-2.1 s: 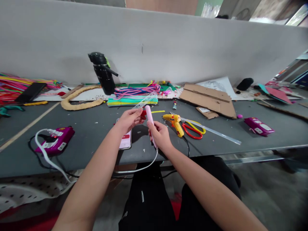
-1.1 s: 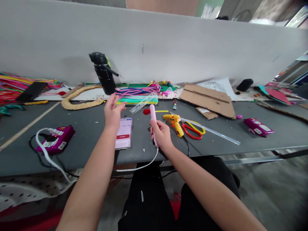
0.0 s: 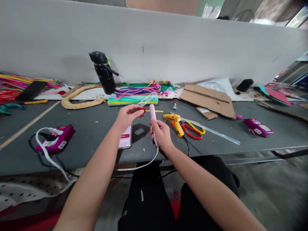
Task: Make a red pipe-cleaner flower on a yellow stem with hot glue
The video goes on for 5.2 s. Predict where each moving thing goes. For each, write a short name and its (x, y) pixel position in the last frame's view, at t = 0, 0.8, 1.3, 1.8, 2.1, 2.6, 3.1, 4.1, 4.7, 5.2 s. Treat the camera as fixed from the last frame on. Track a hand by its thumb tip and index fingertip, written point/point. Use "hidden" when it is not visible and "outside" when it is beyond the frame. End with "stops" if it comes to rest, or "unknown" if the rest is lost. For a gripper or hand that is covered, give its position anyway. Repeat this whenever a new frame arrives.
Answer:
left hand: (146, 112)/(144, 109) (140, 106)/(140, 107) (146, 109)/(146, 115) (147, 113)/(146, 111) (143, 111)/(141, 108) (138, 106)/(138, 107) (145, 110)/(146, 115) (144, 113)/(143, 111) (140, 109)/(139, 109) (145, 112)/(144, 115)

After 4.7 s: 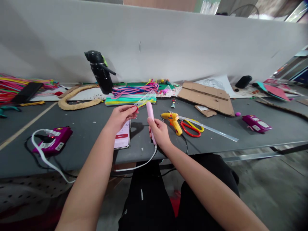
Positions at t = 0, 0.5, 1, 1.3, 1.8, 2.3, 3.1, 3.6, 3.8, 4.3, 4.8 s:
red pipe-cleaner flower on yellow stem: (136, 109) (143, 113) (144, 113) (139, 111) (135, 108) (142, 114) (138, 111) (133, 108) (141, 112) (144, 114) (139, 111)
left hand: (137, 108)/(136, 108) (143, 111)/(142, 114) (144, 114)/(143, 112) (140, 111)/(139, 109) (136, 107)/(136, 107) (143, 111)/(143, 115) (139, 111)/(138, 110) (133, 104)/(133, 107) (141, 108)/(141, 113) (144, 111)/(144, 114) (141, 112)/(139, 110)

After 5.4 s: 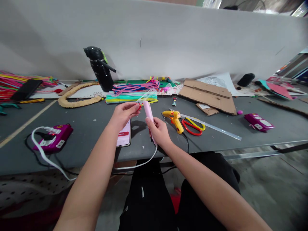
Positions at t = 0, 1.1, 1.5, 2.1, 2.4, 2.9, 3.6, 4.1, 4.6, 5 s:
red pipe-cleaner flower on yellow stem: (139, 107) (136, 106) (134, 105) (145, 112) (144, 111) (128, 103) (145, 113) (142, 109) (128, 102) (142, 108)
left hand: (140, 106)/(139, 105) (139, 107)/(138, 105) (135, 101)/(135, 103) (146, 110)/(146, 110) (145, 112)/(144, 108) (129, 99)/(129, 102) (146, 110)/(146, 112) (144, 110)/(142, 107) (130, 100)/(128, 100) (144, 111)/(143, 107)
right hand: (147, 118)/(150, 126) (153, 115)/(153, 124) (150, 116)/(151, 125) (149, 118)/(150, 127) (149, 117)/(151, 127) (154, 115)/(153, 124) (148, 118)/(149, 126) (152, 115)/(152, 125) (153, 115)/(153, 124) (148, 118)/(149, 127)

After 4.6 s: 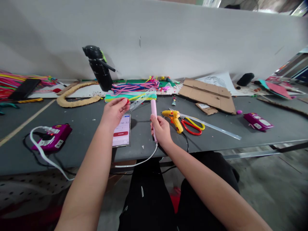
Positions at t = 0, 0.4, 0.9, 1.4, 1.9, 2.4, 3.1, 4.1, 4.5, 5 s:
red pipe-cleaner flower on yellow stem: (127, 101) (141, 108) (144, 111) (136, 106) (139, 107) (143, 110) (138, 108) (143, 110) (144, 111) (137, 108)
left hand: (129, 100)/(127, 99) (144, 110)/(142, 106) (146, 112)/(145, 108) (137, 106)/(135, 103) (140, 108)/(138, 104) (146, 113)/(144, 108) (138, 109)/(136, 105) (143, 112)/(141, 108) (144, 113)/(143, 109) (137, 110)/(135, 105)
right hand: (152, 115)/(152, 123) (147, 117)/(148, 126) (148, 117)/(150, 126) (153, 114)/(153, 123) (148, 116)/(149, 125) (148, 117)/(149, 126) (152, 115)/(152, 124) (147, 117)/(148, 126) (148, 117)/(149, 126) (153, 114)/(152, 123)

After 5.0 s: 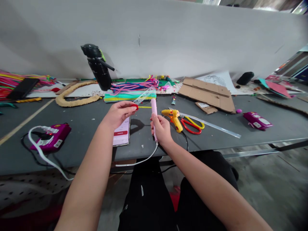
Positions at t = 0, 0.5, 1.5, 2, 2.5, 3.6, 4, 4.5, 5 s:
red pipe-cleaner flower on yellow stem: (136, 107) (130, 102) (144, 111) (143, 112) (143, 113) (134, 107) (133, 107) (132, 105) (141, 111)
left hand: (137, 109)/(134, 104) (129, 99)/(129, 102) (143, 107)/(144, 110) (143, 110)/(143, 108) (144, 110)/(143, 109) (134, 106)/(133, 104) (133, 104)/(131, 103) (133, 103)/(132, 103) (142, 110)/(142, 107)
right hand: (153, 113)/(152, 122) (150, 114)/(150, 123) (147, 116)/(148, 124) (147, 117)/(148, 125) (146, 117)/(148, 125) (152, 114)/(152, 123) (152, 113)/(152, 122) (148, 116)/(149, 125) (145, 119)/(146, 123)

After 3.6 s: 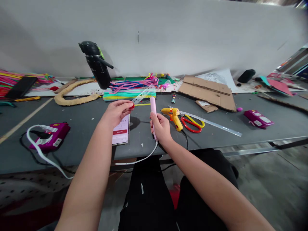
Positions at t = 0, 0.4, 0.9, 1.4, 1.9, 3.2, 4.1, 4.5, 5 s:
pink mini hair straightener: (154, 116) (154, 116) (150, 117) (149, 116) (148, 116) (148, 116) (151, 115) (147, 115) (145, 123)
red pipe-cleaner flower on yellow stem: (133, 106) (132, 105) (131, 104) (141, 109) (142, 108) (141, 110) (132, 105) (120, 100) (87, 120)
left hand: (133, 104)/(132, 102) (132, 103)/(130, 102) (132, 101)/(131, 101) (141, 108)/(141, 106) (142, 110)/(141, 106) (141, 110)/(141, 105) (133, 105)/(131, 102) (122, 100)/(119, 98) (98, 120)/(92, 120)
right hand: (152, 112)/(151, 121) (152, 112)/(151, 121) (147, 115)/(149, 123) (144, 118)/(146, 121) (141, 121)/(147, 118) (144, 119)/(145, 119) (146, 118)/(148, 120) (142, 122)/(146, 120) (138, 121)/(144, 124)

